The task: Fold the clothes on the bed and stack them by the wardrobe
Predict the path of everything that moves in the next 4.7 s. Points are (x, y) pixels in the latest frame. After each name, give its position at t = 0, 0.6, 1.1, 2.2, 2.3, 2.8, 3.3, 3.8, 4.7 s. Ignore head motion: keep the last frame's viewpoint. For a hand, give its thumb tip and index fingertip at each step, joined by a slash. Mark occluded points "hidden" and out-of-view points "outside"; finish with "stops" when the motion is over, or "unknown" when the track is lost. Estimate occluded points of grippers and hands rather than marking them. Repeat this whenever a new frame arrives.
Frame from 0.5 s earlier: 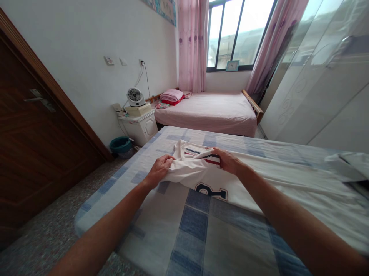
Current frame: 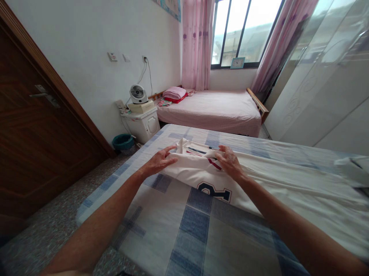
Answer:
white T-shirt with navy letters: (239, 186) (239, 179) (242, 180) (243, 185) (242, 185) (243, 182) (241, 181) (241, 184) (249, 175)
left hand: (177, 160)/(177, 148) (162, 166)/(169, 157) (156, 167)/(167, 162) (191, 157)/(199, 152) (191, 159)/(204, 153) (190, 151)/(193, 150) (191, 144)/(195, 144) (187, 147)/(193, 146) (191, 163)/(195, 158)
right hand: (216, 154)/(216, 146) (204, 190)/(203, 192) (205, 192)/(202, 193) (217, 158)/(214, 157) (216, 159)/(214, 158) (220, 154)/(215, 148) (216, 156)/(213, 151) (222, 157)/(219, 155) (222, 171)/(218, 168)

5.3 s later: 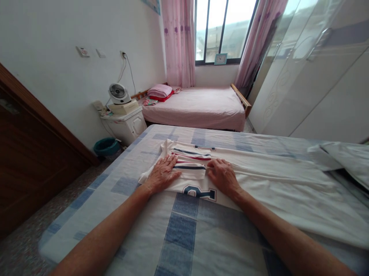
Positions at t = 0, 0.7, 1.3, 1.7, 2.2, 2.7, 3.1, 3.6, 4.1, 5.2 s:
left hand: (180, 172)/(178, 158) (192, 174)/(188, 160) (178, 157)/(181, 154) (179, 155)/(179, 156) (186, 161)/(179, 151) (181, 157)/(183, 154) (184, 160)/(185, 162) (182, 158)/(182, 161) (178, 152)/(179, 154) (186, 151)/(186, 146)
right hand: (211, 169)/(209, 169) (204, 170)/(198, 161) (217, 159)/(213, 152) (210, 162)/(207, 163) (197, 168)/(197, 157) (292, 172)/(284, 166) (262, 174)/(257, 173) (235, 167)/(235, 169) (236, 163)/(236, 166) (316, 182)/(303, 177)

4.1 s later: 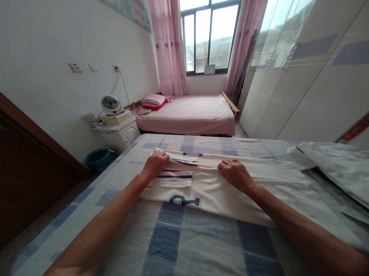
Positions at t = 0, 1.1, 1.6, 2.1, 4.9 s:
left hand: (166, 160)/(167, 162) (173, 159)/(174, 153) (178, 160)/(179, 155) unknown
right hand: (221, 167)/(222, 171) (294, 181)/(284, 177) (267, 168)/(261, 160) (298, 186)/(285, 178) (285, 198)/(282, 189)

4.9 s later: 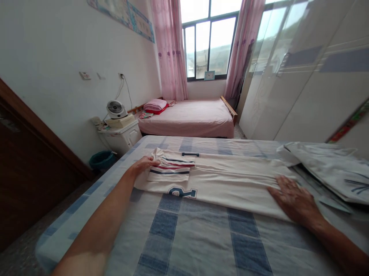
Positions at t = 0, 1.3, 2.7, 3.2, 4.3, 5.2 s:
white T-shirt with navy letters: (216, 178) (212, 182) (261, 186) (259, 187) (252, 186) (252, 186)
left hand: (163, 163)/(159, 166) (167, 152)/(172, 147) (236, 169)/(237, 164) (239, 192)/(239, 176) (237, 183)/(238, 172) (213, 156)/(209, 151)
right hand: (271, 191)/(270, 184) (202, 165)/(205, 158) (308, 169)/(296, 168) (320, 188)/(316, 174) (262, 166)/(264, 159) (286, 175)/(294, 172)

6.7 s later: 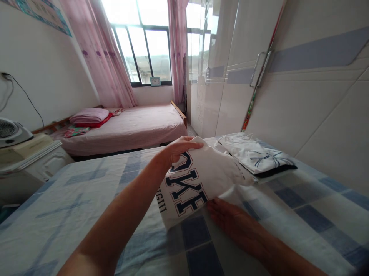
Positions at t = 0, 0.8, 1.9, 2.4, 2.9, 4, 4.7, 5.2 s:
white T-shirt with navy letters: (202, 178) (184, 172) (187, 183) (188, 183) (189, 183) (247, 125) (252, 151) (252, 151)
left hand: (206, 146)/(204, 147) (155, 140)/(150, 137) (152, 182)/(149, 167) (176, 206)/(186, 190) (180, 197)/(185, 187) (177, 190)/(175, 174) (176, 191)/(177, 179) (177, 193)/(179, 185)
right hand: (214, 199)/(213, 200) (212, 152)/(207, 151) (211, 183)/(208, 174) (211, 172)/(214, 168) (200, 174)/(199, 178) (266, 118)/(260, 118) (270, 141)/(272, 130) (249, 147)/(249, 143)

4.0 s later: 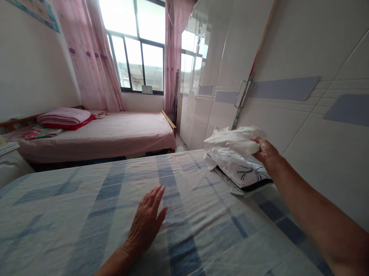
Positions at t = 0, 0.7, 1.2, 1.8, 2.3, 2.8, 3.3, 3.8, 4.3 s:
white T-shirt with navy letters: (234, 141) (237, 165) stops
stack of folded clothes: (242, 169) (242, 169) (242, 169) (242, 169) (242, 169) (242, 169) (239, 185) stops
left hand: (164, 207)/(164, 188) (163, 208)/(165, 194) (163, 210)/(167, 200) stops
right hand: (249, 136)/(244, 135) (253, 157)/(254, 148) (235, 162)/(235, 158) (170, 207)/(169, 195) (170, 207)/(169, 195) (206, 170)/(206, 159) (265, 172)/(273, 181) (257, 172)/(263, 178) (257, 166)/(262, 169)

